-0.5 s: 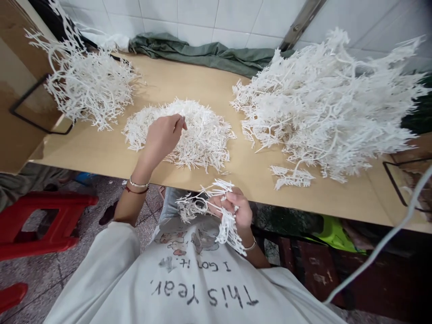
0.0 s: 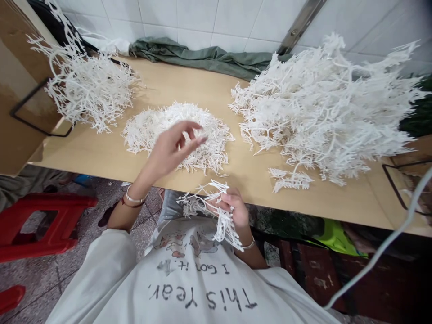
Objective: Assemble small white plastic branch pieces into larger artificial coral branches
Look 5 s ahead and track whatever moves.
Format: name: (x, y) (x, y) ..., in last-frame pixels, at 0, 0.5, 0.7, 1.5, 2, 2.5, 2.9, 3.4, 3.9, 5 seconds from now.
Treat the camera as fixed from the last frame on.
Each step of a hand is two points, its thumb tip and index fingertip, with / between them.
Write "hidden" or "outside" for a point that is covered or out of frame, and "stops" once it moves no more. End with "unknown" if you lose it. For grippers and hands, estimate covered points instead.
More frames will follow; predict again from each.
white plastic coral branch: (216, 210) (214, 223) (219, 231) (218, 214) (227, 219) (221, 224) (221, 235) (223, 216) (219, 215) (203, 224)
left hand: (203, 142)/(200, 136) (209, 193)/(193, 205) (203, 198)/(186, 216) (185, 117)/(177, 115) (220, 205)/(214, 207) (212, 201)/(211, 196) (202, 208)/(198, 214) (195, 163)/(193, 170) (181, 127)/(183, 115) unknown
right hand: (220, 194)/(229, 210) (207, 201)/(221, 217) (210, 213)/(225, 224) (230, 191)/(232, 213) (223, 190)/(231, 211) (217, 191)/(226, 216) (218, 213)/(228, 230) (237, 193)/(241, 213) (225, 187)/(232, 210) (225, 214)/(206, 225)

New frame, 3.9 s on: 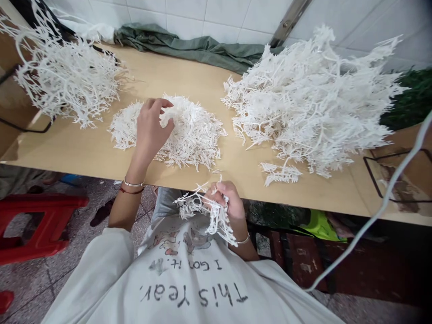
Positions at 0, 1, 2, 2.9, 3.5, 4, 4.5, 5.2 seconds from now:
white plastic coral branch: (211, 211) (193, 221) (191, 222) (245, 258) (210, 226) (207, 211) (217, 237) (199, 197)
right hand: (216, 183)/(224, 205) (216, 210)/(196, 222) (209, 208)/(213, 196) (226, 232)/(233, 238) (217, 196)/(220, 212) (218, 184)/(222, 203) (210, 202)/(218, 216) (212, 183)/(213, 200)

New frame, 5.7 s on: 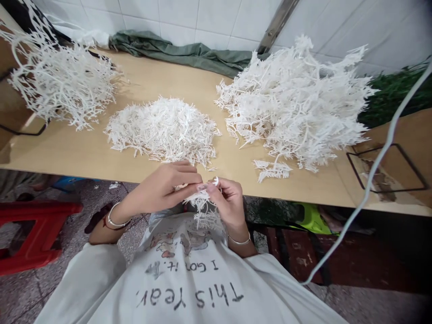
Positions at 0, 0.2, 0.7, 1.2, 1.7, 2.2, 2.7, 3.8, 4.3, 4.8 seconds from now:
white plastic coral branch: (203, 200) (193, 216) (190, 212) (189, 211) (242, 244) (205, 201) (210, 191) (214, 188) (208, 197) (200, 201)
left hand: (201, 194)/(196, 198) (194, 204)/(189, 210) (195, 196)/(182, 205) (193, 195)/(184, 205) (155, 169)/(155, 189) (174, 136)/(167, 147) (181, 126)/(173, 116) (192, 141)/(196, 144) (199, 178)/(189, 188) (192, 184)/(174, 192)
right hand: (206, 184)/(216, 200) (201, 201)/(214, 211) (197, 197)/(212, 207) (198, 193)/(196, 200) (217, 203)/(225, 221) (215, 174)/(213, 186) (223, 165)/(222, 182) (221, 166)/(223, 182) (194, 195)/(206, 197) (192, 198)/(198, 200)

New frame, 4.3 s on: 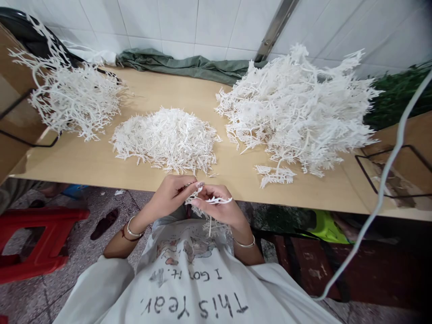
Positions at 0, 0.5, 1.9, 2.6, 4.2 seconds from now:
white plastic coral branch: (208, 203) (199, 207) (240, 212) (228, 194) (212, 201)
left hand: (199, 185)/(189, 195) (192, 191)/(175, 199) (179, 159)/(172, 176) (175, 130)/(174, 131) (176, 139)/(180, 134)
right hand: (193, 202)/(206, 204) (191, 205)/(198, 207) (263, 197)/(251, 203) (232, 170)/(233, 183) (214, 184)/(218, 196)

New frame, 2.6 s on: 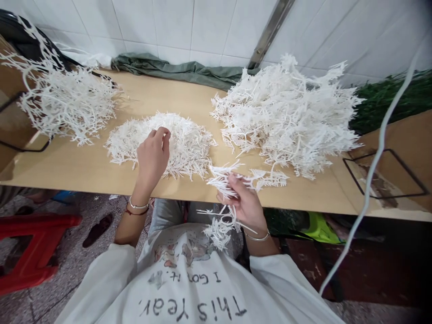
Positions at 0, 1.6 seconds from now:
white plastic coral branch: (225, 200) (208, 207)
left hand: (171, 135)/(170, 137) (173, 145)/(176, 139)
right hand: (228, 176)/(229, 188) (210, 190)/(215, 201)

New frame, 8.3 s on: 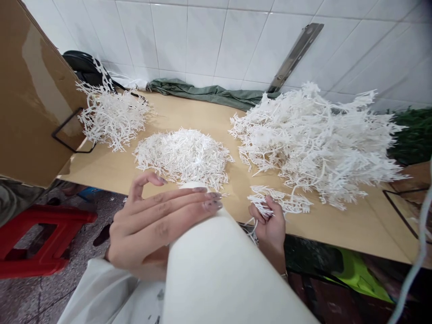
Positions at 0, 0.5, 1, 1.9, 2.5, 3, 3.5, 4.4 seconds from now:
white plastic coral branch: (260, 207) (254, 212) (248, 210) (241, 209) (233, 209) (224, 222) (218, 219) (225, 229)
white thermos bottle: (219, 265) (151, 207) (88, 153) (81, 152) (100, 157) stops
right hand: (264, 195)/(270, 212) (262, 195)/(266, 211) (256, 191)/(261, 208) (245, 192)/(252, 208) (232, 193)/(239, 206) (215, 210)/(224, 222) (204, 218)/(213, 221) (218, 211)/(216, 227)

